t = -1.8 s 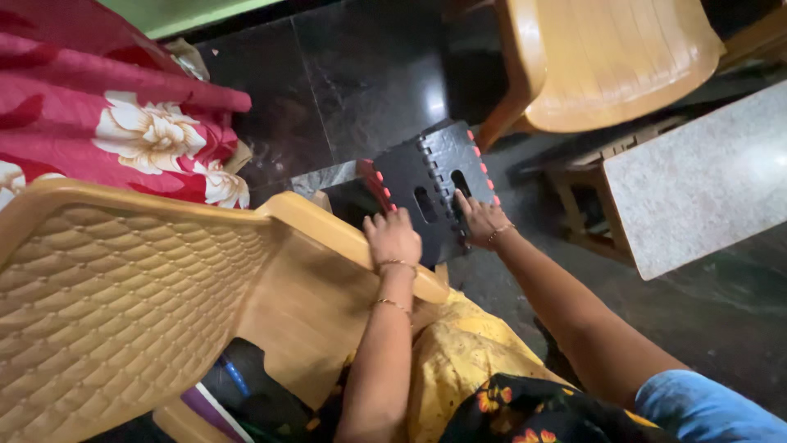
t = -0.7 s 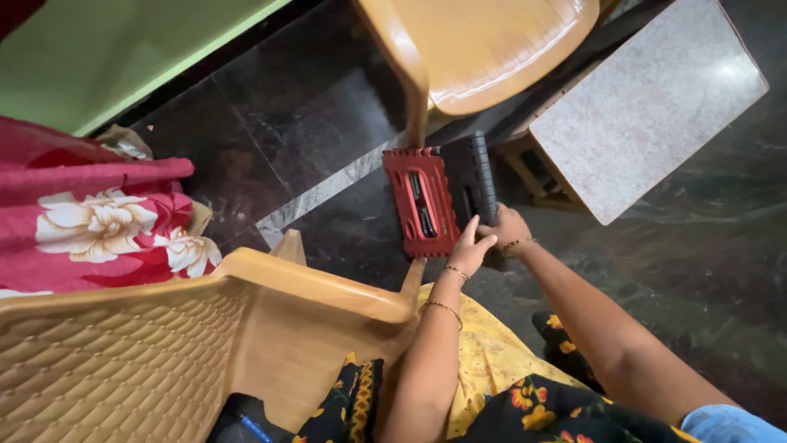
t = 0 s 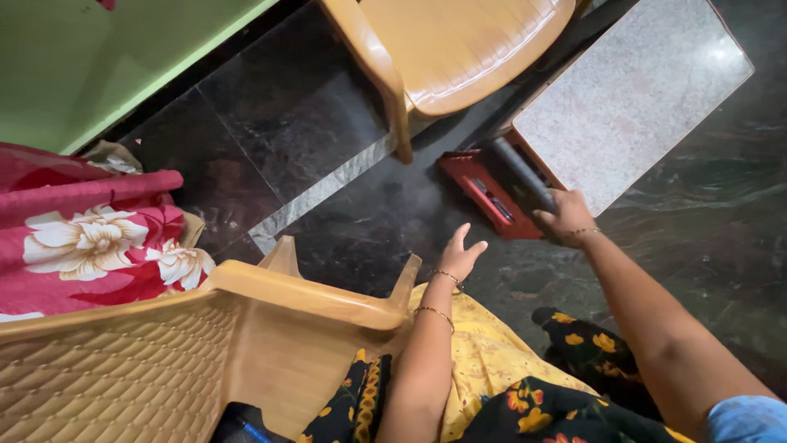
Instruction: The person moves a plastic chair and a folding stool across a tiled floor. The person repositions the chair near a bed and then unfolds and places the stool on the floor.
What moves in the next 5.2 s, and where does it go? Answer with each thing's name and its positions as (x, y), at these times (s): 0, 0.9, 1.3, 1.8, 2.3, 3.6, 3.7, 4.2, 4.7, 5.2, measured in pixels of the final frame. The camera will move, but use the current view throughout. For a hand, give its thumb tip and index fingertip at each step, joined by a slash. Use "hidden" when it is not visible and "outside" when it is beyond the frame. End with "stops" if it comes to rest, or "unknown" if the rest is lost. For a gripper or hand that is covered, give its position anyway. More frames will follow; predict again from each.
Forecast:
black and red folding stool: (504, 191) (539, 181) (545, 177) (545, 187) stops
tan plastic armchair: (228, 363) (228, 363) (228, 363) (228, 363) (228, 363) (286, 302) (288, 301) (295, 287) (293, 257) (294, 235)
left hand: (484, 245)/(466, 224) (465, 244)/(445, 228) (458, 258)/(438, 243) (451, 254)/(434, 241) (383, 264)/(370, 250) (331, 333)/(288, 340) (298, 376)/(238, 406) outside (276, 411)/(246, 432) (267, 392)/(214, 404)
right hand: (537, 213)/(542, 200) (565, 195)/(562, 171) (576, 165)/(580, 150) (543, 195)/(548, 161) (399, 290)/(386, 261) (437, 289)/(446, 257) (439, 283)/(434, 244) (439, 284)/(412, 238) (449, 261)/(431, 213) (452, 260)/(436, 210)

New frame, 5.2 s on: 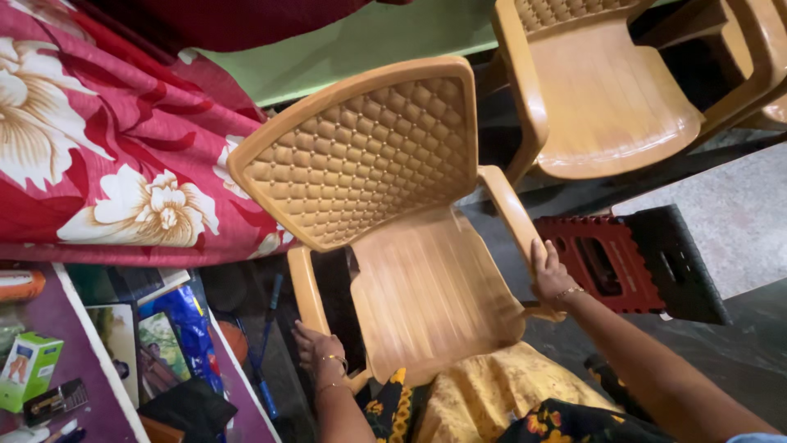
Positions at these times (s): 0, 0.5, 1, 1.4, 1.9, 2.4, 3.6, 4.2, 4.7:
tan plastic armchair: (393, 226) (376, 220) (368, 207) (369, 200) (372, 202) (370, 189) (375, 165) (370, 149) (369, 136)
left hand: (333, 335)/(294, 323) (327, 329)/(284, 316) (346, 329)/(311, 295) (316, 314)/(296, 277) (314, 308)/(290, 268) (333, 302)/(311, 263) (330, 262)/(307, 225) (335, 248)/(307, 211) (333, 233)/(304, 195)
right hand: (534, 287)/(536, 241) (513, 250)/(515, 207) (509, 225)/(504, 181) (498, 246)/(503, 201) (499, 263)/(505, 221) (503, 222)/(508, 179) (505, 213)/(515, 165) (506, 182)/(511, 137) (503, 167)/(508, 129)

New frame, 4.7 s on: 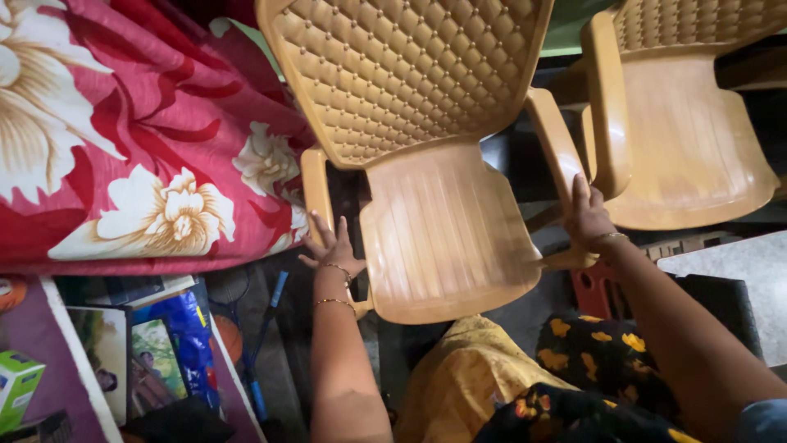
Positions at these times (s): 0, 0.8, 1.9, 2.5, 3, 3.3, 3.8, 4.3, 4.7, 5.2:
black and red folding stool: (627, 302) (627, 302) (627, 302) (627, 302) (627, 302) (627, 302) (627, 302) (627, 302) (627, 302) (667, 323)
tan plastic armchair: (421, 154) (425, 131) (430, 92) (427, 80) stops
left hand: (371, 265)/(341, 216) (364, 226)/(337, 175) (361, 168)/(333, 115) (358, 152)/(331, 99) (357, 150)/(330, 99) (377, 175)/(345, 128) (451, 274)/(424, 241) (459, 301)/(433, 262) (479, 334)/(460, 289) (513, 336)/(503, 293)
right hand: (566, 213)/(582, 172) (560, 206)/(585, 157) (557, 158)/(585, 106) (556, 142)/(581, 90) (555, 142)/(580, 92) (551, 143)/(578, 96) (577, 249)/(579, 215) (613, 300)/(605, 278) (633, 363)/(633, 340) (688, 408)/(686, 386)

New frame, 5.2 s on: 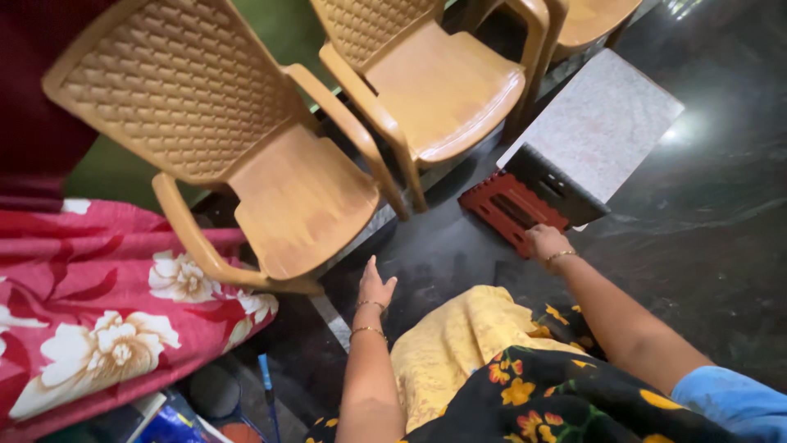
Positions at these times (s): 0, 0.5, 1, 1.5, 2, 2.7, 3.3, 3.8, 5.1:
black and red folding stool: (531, 202) (540, 193) (538, 189) (535, 187) (532, 188) (515, 200) (528, 230) (566, 257) (660, 292)
left hand: (395, 279)/(371, 255) (436, 259)/(414, 235) (492, 223)/(471, 197) (501, 221)/(479, 197) (502, 217)/(481, 194) (498, 220)/(478, 197) (516, 239)/(500, 208) (556, 264)/(541, 236) (647, 283)/(636, 248)
right hand: (531, 247)/(524, 234) (571, 222)/(567, 206) (589, 197)/(585, 180) (577, 199)/(575, 179) (566, 201)/(568, 190) (536, 224)/(538, 215) (551, 259)/(552, 247) (597, 297)/(597, 282) (667, 326)/(685, 297)

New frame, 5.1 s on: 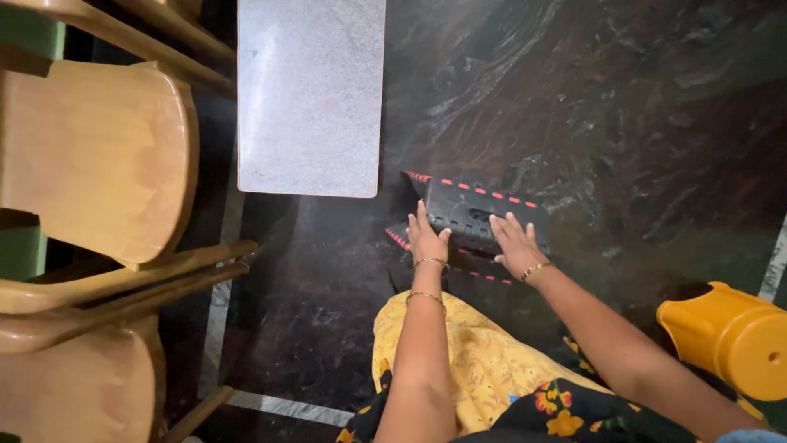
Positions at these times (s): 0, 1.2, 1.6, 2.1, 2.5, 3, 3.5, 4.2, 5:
black and red folding stool: (475, 221) (490, 174) (499, 154) (505, 134) (512, 117) (519, 102) (523, 81) (528, 34) outside
left hand: (450, 232)/(418, 201) (466, 242)/(477, 203) (485, 214)/(479, 173) (502, 185)/(477, 143) (508, 169)/(481, 125) (511, 156)/(483, 111) (516, 135)/(485, 90) (526, 92)/(492, 49) (531, 48)/(494, 9)
right hand: (496, 260)/(493, 219) (500, 213)/(517, 167) (507, 229)/(525, 166) (518, 207)/(532, 143) (523, 190)/(536, 124) (529, 174)/(542, 108) (536, 152)/(546, 85) (548, 105)/(552, 36) (554, 63)/outside

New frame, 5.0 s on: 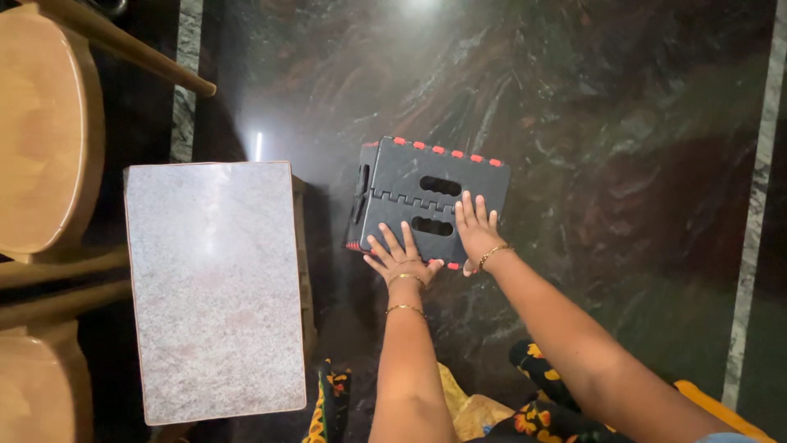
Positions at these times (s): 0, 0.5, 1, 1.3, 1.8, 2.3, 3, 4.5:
black and red folding stool: (433, 204) (429, 183) (430, 171) (433, 161) (450, 140) (446, 141) (445, 140) (494, 93)
left hand: (444, 264)/(401, 222) (444, 244)/(401, 204) (444, 230)/(400, 191) (453, 218)/(404, 183) (470, 195)/(418, 168) (468, 196)/(416, 168) (467, 192)/(416, 168) (512, 121)/(448, 117)
right hand: (470, 274)/(460, 202) (471, 253)/(457, 181) (472, 240)/(457, 168) (480, 227)/(460, 156) (461, 163)/(447, 126) (450, 161)/(436, 137) (445, 168)/(430, 133) (521, 90)/(520, 34)

